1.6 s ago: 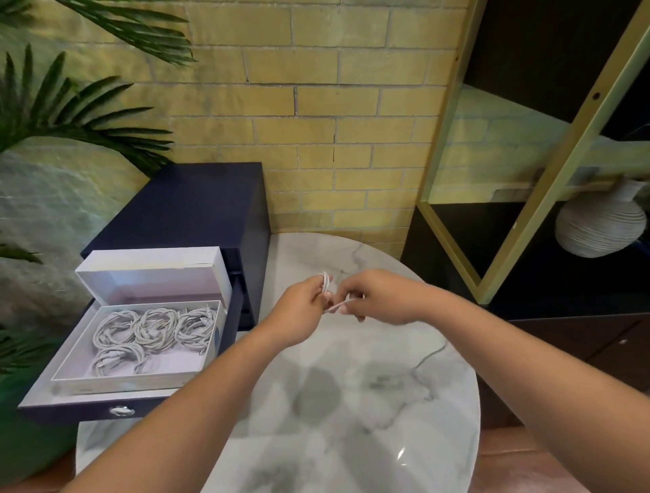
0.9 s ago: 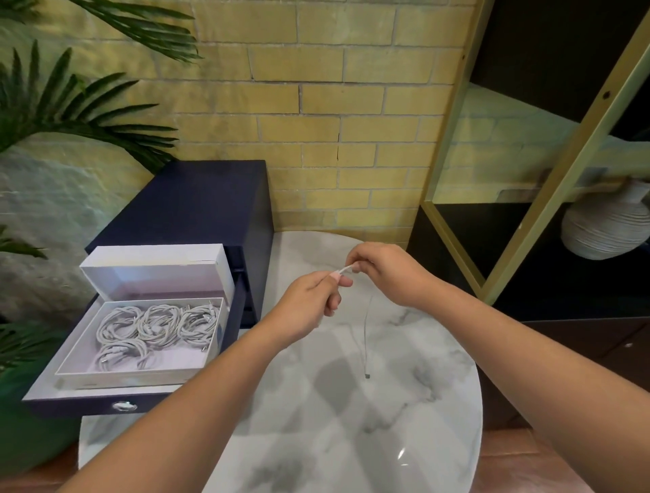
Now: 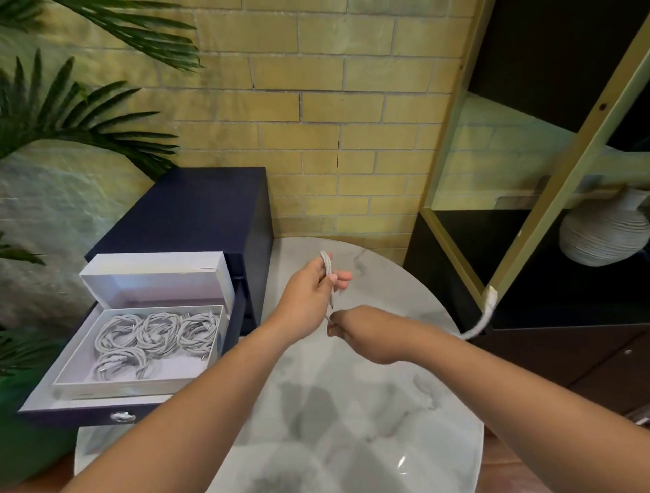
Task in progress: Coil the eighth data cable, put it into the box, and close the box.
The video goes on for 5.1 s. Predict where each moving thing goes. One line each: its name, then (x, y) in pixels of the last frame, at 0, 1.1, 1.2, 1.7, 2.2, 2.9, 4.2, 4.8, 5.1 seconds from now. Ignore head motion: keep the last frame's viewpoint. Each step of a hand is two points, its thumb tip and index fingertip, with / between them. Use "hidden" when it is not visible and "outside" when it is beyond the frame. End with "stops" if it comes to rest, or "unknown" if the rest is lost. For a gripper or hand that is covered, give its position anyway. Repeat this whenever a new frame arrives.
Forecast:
white data cable: (328, 276) (343, 307) (343, 303) (346, 303) (346, 304) (347, 289) (351, 301) (330, 295) (328, 304)
left hand: (329, 271)/(332, 250) (343, 281)/(346, 306) (339, 275)/(341, 299) (343, 271)/(347, 296) (345, 274)/(354, 301) (341, 277)/(348, 297) (345, 286)/(345, 309) (316, 265)/(322, 279) (314, 276)/(319, 301)
right hand: (338, 329)/(331, 332) (352, 274)/(352, 273) (352, 273)/(350, 278) (348, 302)/(341, 292) (344, 311)/(341, 287) (338, 295)/(350, 274) (360, 307)/(340, 299) (334, 301)/(330, 314) (351, 288)/(349, 300)

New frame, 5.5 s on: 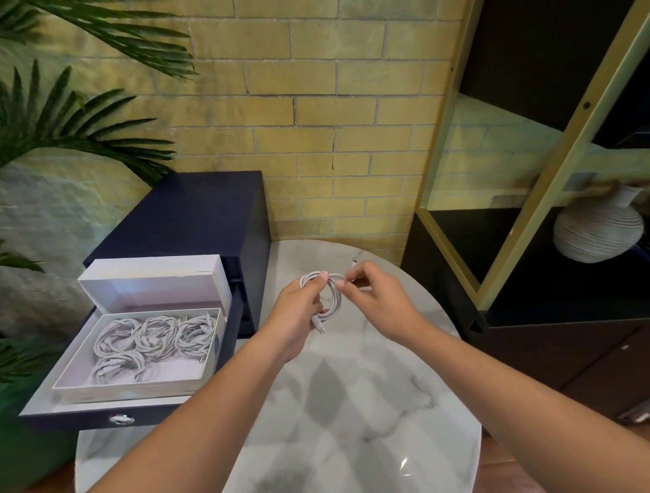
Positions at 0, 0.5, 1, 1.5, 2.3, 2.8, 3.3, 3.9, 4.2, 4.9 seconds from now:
white data cable: (325, 295) (329, 292) (333, 298) (326, 289) (333, 301) (328, 303) (327, 304) (331, 296) (330, 298) (342, 287)
left hand: (327, 273)/(331, 284) (324, 269)/(335, 274) (323, 282)/(336, 299) (324, 276)/(333, 284) (326, 288)/(331, 286) (325, 293)/(328, 300) (320, 273)/(317, 302) (314, 273)/(327, 293) (317, 281)/(326, 298) (332, 281)/(339, 287)
right hand: (336, 282)/(345, 281) (337, 292)/(334, 290) (338, 294)/(334, 277) (329, 292)/(347, 279) (354, 303)/(347, 295) (345, 301)/(340, 291) (356, 297)/(351, 301) (341, 292)/(336, 297) (335, 295)/(340, 286) (354, 272)/(346, 270)

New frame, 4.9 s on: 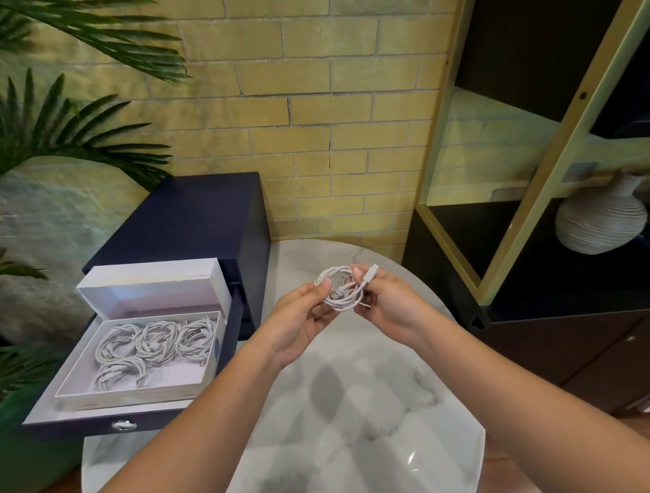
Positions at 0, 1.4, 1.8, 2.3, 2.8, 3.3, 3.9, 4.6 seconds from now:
white data cable: (340, 288) (338, 292) (341, 295) (330, 300) (337, 303) (373, 288) (397, 284) (398, 287)
left hand: (330, 282)/(337, 287) (324, 269)/(338, 282) (325, 269)/(335, 282) (310, 273)/(323, 295) (321, 281)/(338, 290) (362, 289)/(366, 300) (385, 296)/(377, 275) (375, 278)/(383, 285)
right hand: (352, 272)/(344, 271) (333, 282)/(357, 273) (338, 283)/(341, 265) (339, 308)/(334, 273) (338, 323)/(332, 276) (373, 307)/(372, 264) (397, 305)/(394, 265) (398, 305)/(389, 262)

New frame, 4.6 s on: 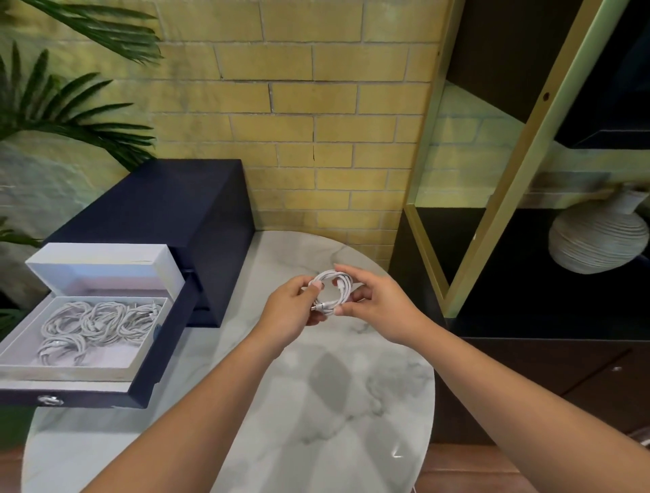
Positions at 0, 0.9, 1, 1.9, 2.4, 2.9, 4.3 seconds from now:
white data cable: (331, 291) (166, 296) (140, 301) (80, 345) (84, 348) (85, 347) hidden
white cardboard box lid: (107, 268) (107, 268) (107, 268) (107, 268) (107, 268) (105, 269) (72, 325)
left hand: (316, 279)/(324, 287) (171, 279)/(181, 281) (148, 283)/(158, 290) (69, 334)/(92, 325) (68, 335)/(85, 332) (40, 297)/(28, 275) outside
right hand: (334, 310)/(333, 264) (201, 288)/(195, 276) (173, 294)/(172, 285) (109, 332)/(101, 323) (116, 334)/(104, 323) (143, 277)/(144, 272) (89, 356)/(92, 335)

